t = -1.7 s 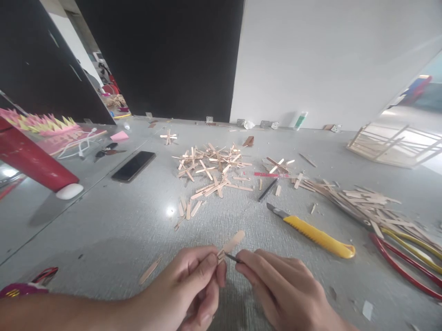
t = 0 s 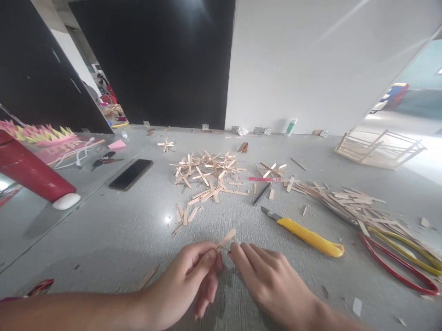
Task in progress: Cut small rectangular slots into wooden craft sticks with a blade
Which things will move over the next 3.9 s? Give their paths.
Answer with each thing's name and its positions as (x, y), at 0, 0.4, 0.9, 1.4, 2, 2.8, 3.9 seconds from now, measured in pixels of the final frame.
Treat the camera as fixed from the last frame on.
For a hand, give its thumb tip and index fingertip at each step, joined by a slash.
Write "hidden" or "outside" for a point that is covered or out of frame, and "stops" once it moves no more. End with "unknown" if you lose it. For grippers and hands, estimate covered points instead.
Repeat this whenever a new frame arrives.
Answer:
slotted wooden craft stick: (224, 241) (225, 246) (230, 254) (228, 260) (226, 262) (225, 265) (225, 252)
left hand: (225, 251)/(225, 278) (223, 252)/(220, 283) (227, 259)/(238, 260) (223, 270)/(223, 274) (223, 274)/(226, 264) (226, 280)/(234, 260) (232, 264)/(231, 271)
right hand: (254, 264)/(242, 272) (243, 263)/(235, 245) (249, 249)/(241, 258) (244, 255)/(239, 267) (237, 255)/(234, 267) (234, 263)/(235, 272) (241, 244)/(237, 248)

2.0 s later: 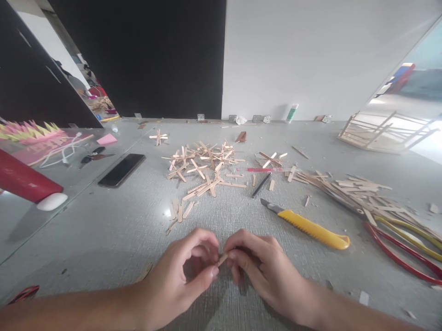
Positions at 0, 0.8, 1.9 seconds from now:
slotted wooden craft stick: (222, 259) (222, 263) (222, 249)
left hand: (220, 273)/(223, 262) (223, 279)/(232, 258) (229, 262)/(229, 269)
right hand: (234, 252)/(231, 264) (231, 260)/(232, 270) (238, 241)/(235, 245)

